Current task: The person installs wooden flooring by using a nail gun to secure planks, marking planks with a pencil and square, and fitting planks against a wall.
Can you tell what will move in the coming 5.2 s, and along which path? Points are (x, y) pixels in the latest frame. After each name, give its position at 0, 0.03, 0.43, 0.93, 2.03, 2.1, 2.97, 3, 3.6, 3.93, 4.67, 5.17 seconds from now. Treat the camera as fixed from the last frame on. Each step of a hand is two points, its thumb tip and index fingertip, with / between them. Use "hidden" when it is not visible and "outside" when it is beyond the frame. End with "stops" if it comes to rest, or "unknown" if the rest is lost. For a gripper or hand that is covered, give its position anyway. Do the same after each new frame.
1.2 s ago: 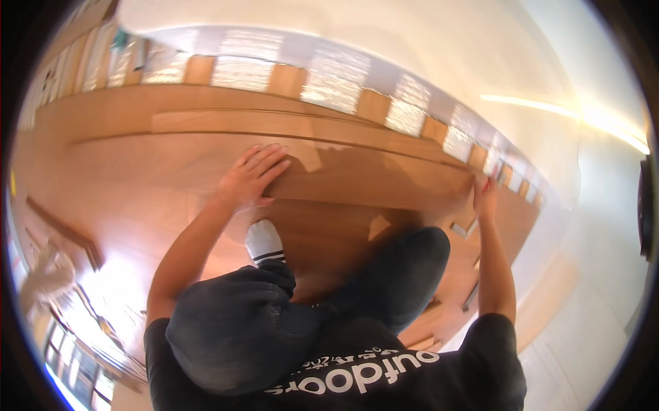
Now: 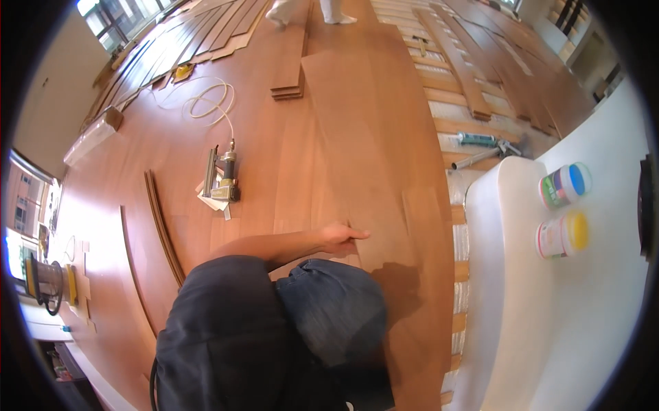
long wide wooden floor plank: (376, 226) (376, 225) (352, 194) (344, 155) (306, 103) (296, 108) (292, 97) (290, 96) (277, 84) (273, 68) (280, 76) (280, 76)
left hand: (370, 235)/(372, 238) (367, 231)/(370, 233) (331, 164)/(337, 167) (313, 125)/(316, 123) (282, 148)/(283, 154) (283, 149)/(283, 155) (278, 131)/(278, 141) (276, 131)/(277, 141) (255, 160)/(263, 167) (253, 147)/(260, 155) (299, 213)/(298, 209) (321, 168)/(325, 157)
right hand: (476, 380)/(478, 376) (476, 381)/(479, 376) (445, 370)/(446, 359) (389, 283)/(379, 274) (438, 273)/(441, 274) (425, 286)/(430, 283) (421, 337)/(426, 336) (420, 336)/(424, 335) (482, 296)/(480, 299) (438, 312)/(449, 310) (426, 314)/(447, 309) (426, 317)/(446, 314)

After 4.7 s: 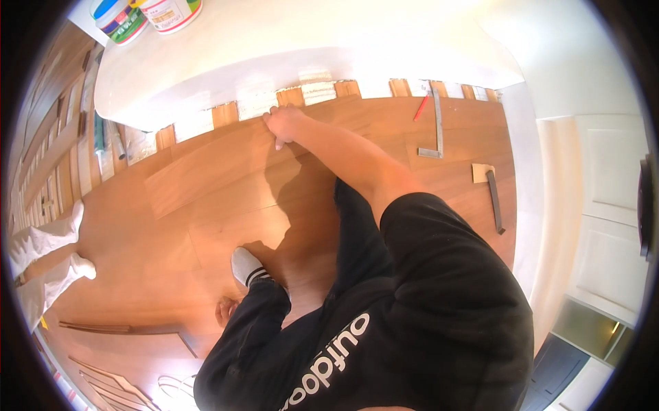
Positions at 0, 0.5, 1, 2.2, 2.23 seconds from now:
shorter narrow wooden floor plank: (252, 148) (223, 174) (242, 177) (210, 202) (207, 196)
left hand: (222, 304)/(219, 301) (164, 344)/(155, 338) unknown
right hand: (280, 146)/(271, 119) (279, 153)/(272, 127) (280, 161)/(282, 146) (279, 172)/(280, 155) (276, 173)/(277, 157)

